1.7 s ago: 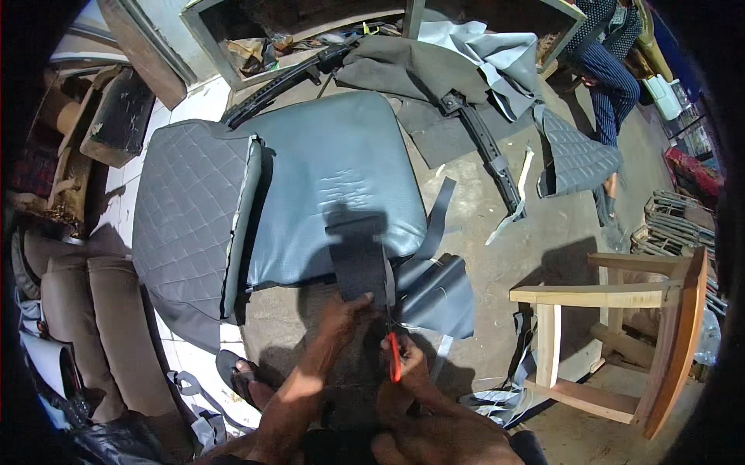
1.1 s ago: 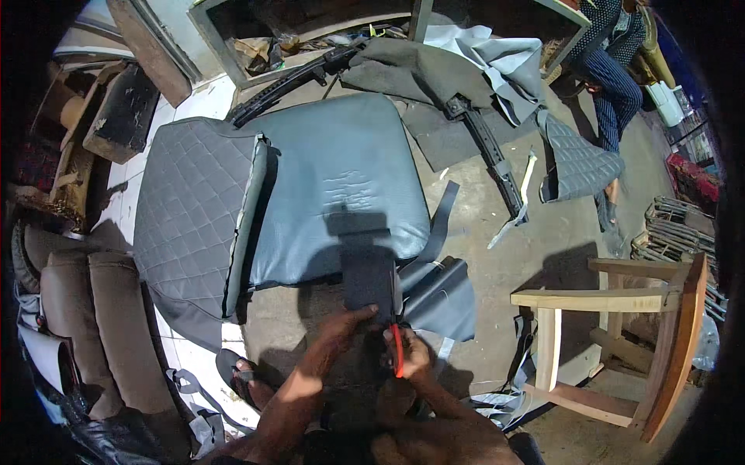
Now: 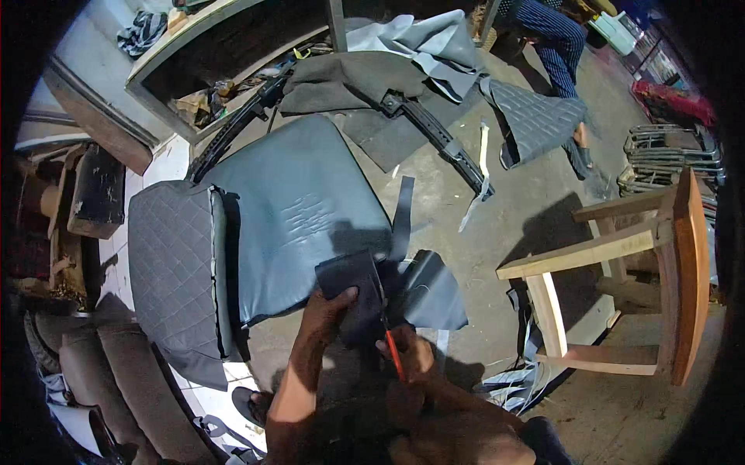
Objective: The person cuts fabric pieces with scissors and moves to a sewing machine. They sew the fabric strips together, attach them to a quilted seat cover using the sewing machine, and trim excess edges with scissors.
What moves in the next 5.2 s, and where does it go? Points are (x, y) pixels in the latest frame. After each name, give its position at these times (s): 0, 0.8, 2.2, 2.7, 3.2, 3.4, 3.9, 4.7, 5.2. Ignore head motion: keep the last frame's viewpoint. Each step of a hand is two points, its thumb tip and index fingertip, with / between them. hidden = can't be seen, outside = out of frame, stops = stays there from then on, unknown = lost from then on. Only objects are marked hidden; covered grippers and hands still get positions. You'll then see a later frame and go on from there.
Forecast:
orange-handled scissors: (389, 335) (381, 327) (376, 332) (384, 335) (472, 276) (479, 271) stops
dark vinyl strip with pale backing: (353, 293) (344, 298) (336, 313) (336, 331) (343, 312) (338, 334) (272, 342) (239, 278) (228, 266)
left hand: (355, 289)/(350, 277) (341, 296)/(344, 283) (327, 309)/(333, 302) (320, 317)/(325, 316) (332, 324)/(335, 317) (321, 340)/(318, 334) (266, 359)/(257, 356) (232, 338)/(229, 351) (231, 334)/(229, 347)
right hand: (375, 345)/(392, 337) (370, 343)/(384, 331) (368, 350)/(385, 330) (383, 354)/(391, 329) (459, 293)/(470, 275) (366, 336)/(365, 295) (277, 315)/(276, 310) (227, 245)/(263, 212) (232, 234)/(216, 253)

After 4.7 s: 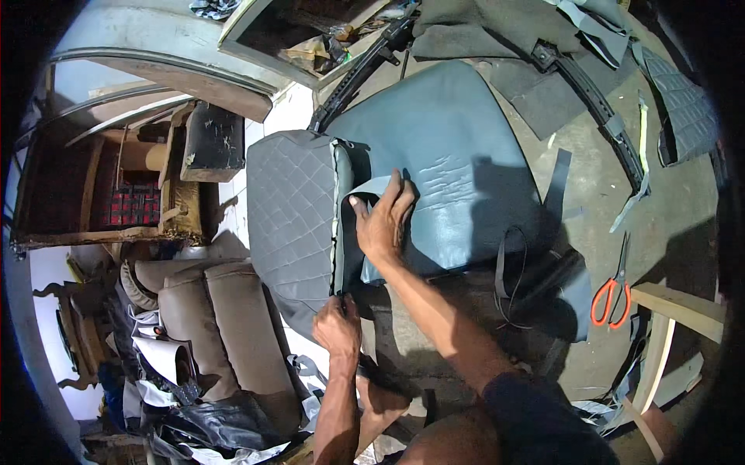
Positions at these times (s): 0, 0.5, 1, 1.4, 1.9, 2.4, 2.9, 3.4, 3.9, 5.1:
orange-handled scissors: (616, 288) (616, 288) (616, 288) (616, 288) (616, 288) (616, 288) (616, 288) (616, 288) (616, 288) (612, 274)
dark vinyl strip with pale backing: (364, 238) (354, 222) (359, 223) (356, 235) (315, 250) (240, 257) (235, 223) (244, 219) (314, 236) (479, 268)
gray quilted seat cover: (296, 223) (296, 223) (296, 223) (294, 221) (275, 226) (215, 219) (204, 224) (212, 224) (277, 220) (296, 220)
dark padded seat backrest: hidden hidden hidden hidden (292, 205) (240, 181) hidden hidden hidden hidden
left hand: (346, 297)/(340, 309) (346, 292)/(341, 305) (352, 300)/(346, 309) (356, 293)/(349, 304) (293, 311)/(289, 322) (229, 307)/(226, 312) (226, 295)/(220, 303) (236, 296)/(229, 305) (296, 300)/(286, 309) (473, 283)/(475, 263)
right hand: (354, 202)/(398, 170) (361, 189)/(343, 205) (362, 208)/(353, 222) (354, 195)/(336, 213) (314, 233)/(305, 237) (220, 252)/(234, 234) (232, 168)/(244, 170) (246, 171)/(261, 177) (314, 180)/(323, 187) (608, 288)/(625, 282)

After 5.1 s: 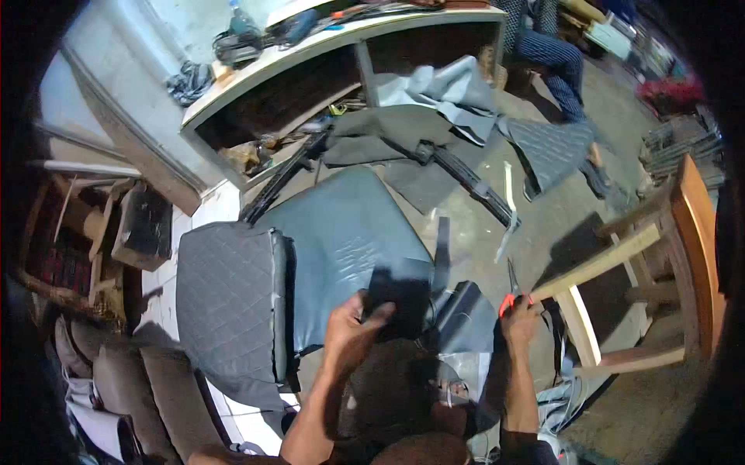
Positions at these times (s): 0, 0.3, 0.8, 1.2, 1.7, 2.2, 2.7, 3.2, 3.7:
orange-handled scissors: (513, 293) (515, 301) (488, 320) (542, 395) hidden hidden hidden hidden hidden
dark vinyl strip with pale backing: (398, 296) (401, 296) (442, 372) (476, 412) outside hidden hidden hidden hidden
gray quilted seat cover: (231, 302) (231, 302) (231, 302) (229, 299) (130, 303) (71, 353) hidden hidden (701, 230)
left hand: (397, 305)/(394, 296) (396, 308)/(392, 301) (404, 362)/(412, 336) (195, 235)/(195, 230) (115, 297)/(113, 294) (100, 262)/(106, 266) unknown
right hand: (515, 307)/(529, 296) (511, 312)/(516, 313) (461, 349)/(475, 345) (504, 433)/(526, 417) unknown

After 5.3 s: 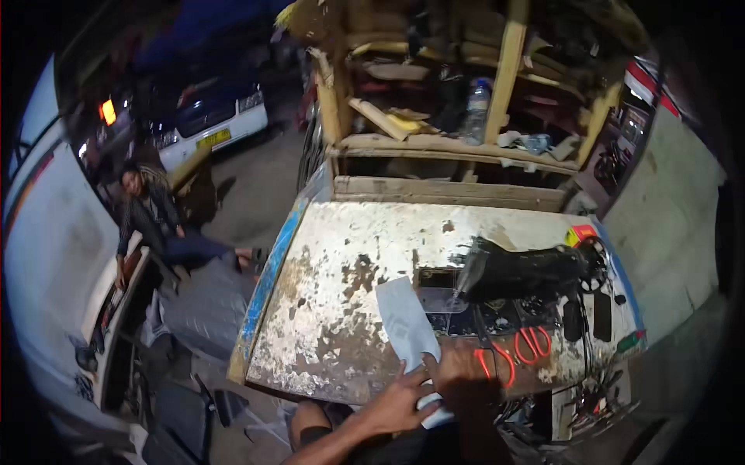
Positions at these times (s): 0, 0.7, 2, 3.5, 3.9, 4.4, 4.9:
orange-handled scissors: (489, 358) (497, 365) (497, 365) (497, 365) (505, 368) (527, 366) (527, 366)
dark vinyl strip with pale backing: (411, 335) (412, 366) (415, 370) (423, 368) (416, 370) (405, 366) (401, 366)
left hand: (431, 399)/(437, 385) (411, 343)/(414, 331) (447, 319)/(457, 306) (449, 318)/(456, 302) (410, 314)/(423, 306) (394, 319)/(394, 313) (369, 323)/(382, 314)
right hand: (430, 356)/(443, 340) (449, 368)/(459, 349) (460, 319)/(461, 315) (495, 299)/(502, 301) (499, 353)/(513, 331) (421, 360)/(430, 347) (420, 374)/(411, 356)

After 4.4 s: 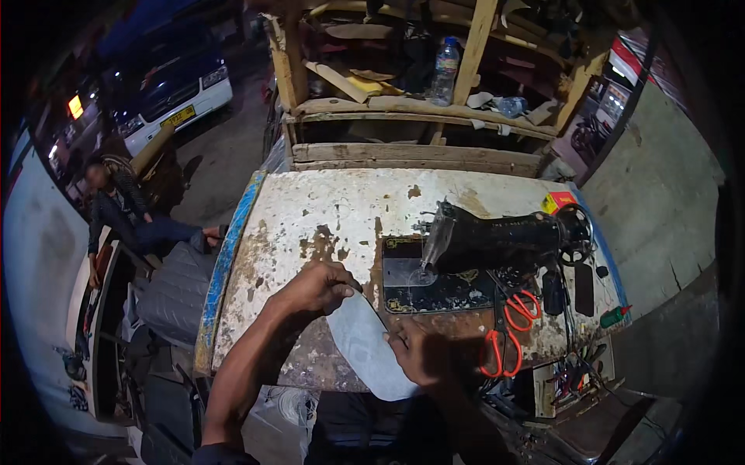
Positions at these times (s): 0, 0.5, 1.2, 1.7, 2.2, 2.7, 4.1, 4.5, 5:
dark vinyl strip with pale backing: (369, 345) (365, 344) (409, 341) (409, 345) (407, 347) (405, 343) (417, 339) stops
left hand: (354, 296)/(354, 289) (329, 302)/(342, 291) (411, 296)/(419, 278) (423, 308)/(423, 284) (420, 308)/(418, 281) stops
right hand: (385, 338)/(395, 324) (386, 352)/(375, 334) (424, 348)/(427, 326) (424, 343)/(428, 324) (422, 341)/(424, 319) (421, 344)/(427, 321) (489, 246)/(489, 245) (566, 200)/(571, 210) (593, 255)/(590, 257)

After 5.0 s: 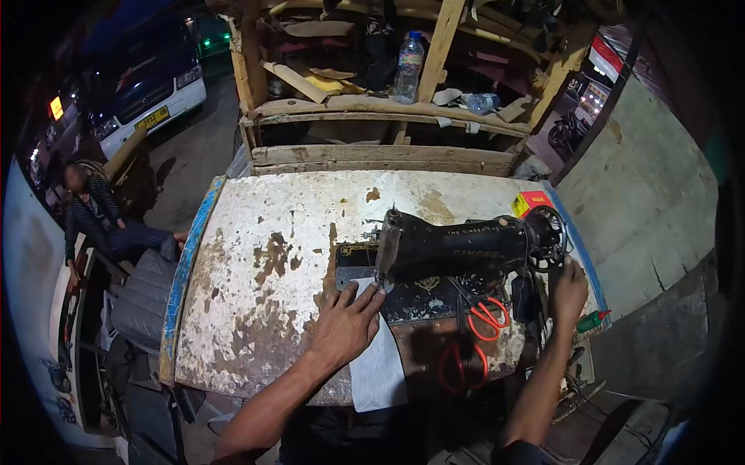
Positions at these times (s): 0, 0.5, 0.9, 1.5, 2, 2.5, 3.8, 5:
dark vinyl strip with pale backing: (375, 351) (375, 350) (377, 349) (369, 346) (366, 342) (367, 336) (369, 310) (363, 274)
right hand: (572, 258)/(570, 260) (401, 228)/(392, 231) (404, 226)/(397, 225) (386, 352)/(392, 333) (387, 349)/(389, 330) (387, 345)/(389, 326) (377, 351)/(386, 328) (378, 349)/(384, 324)

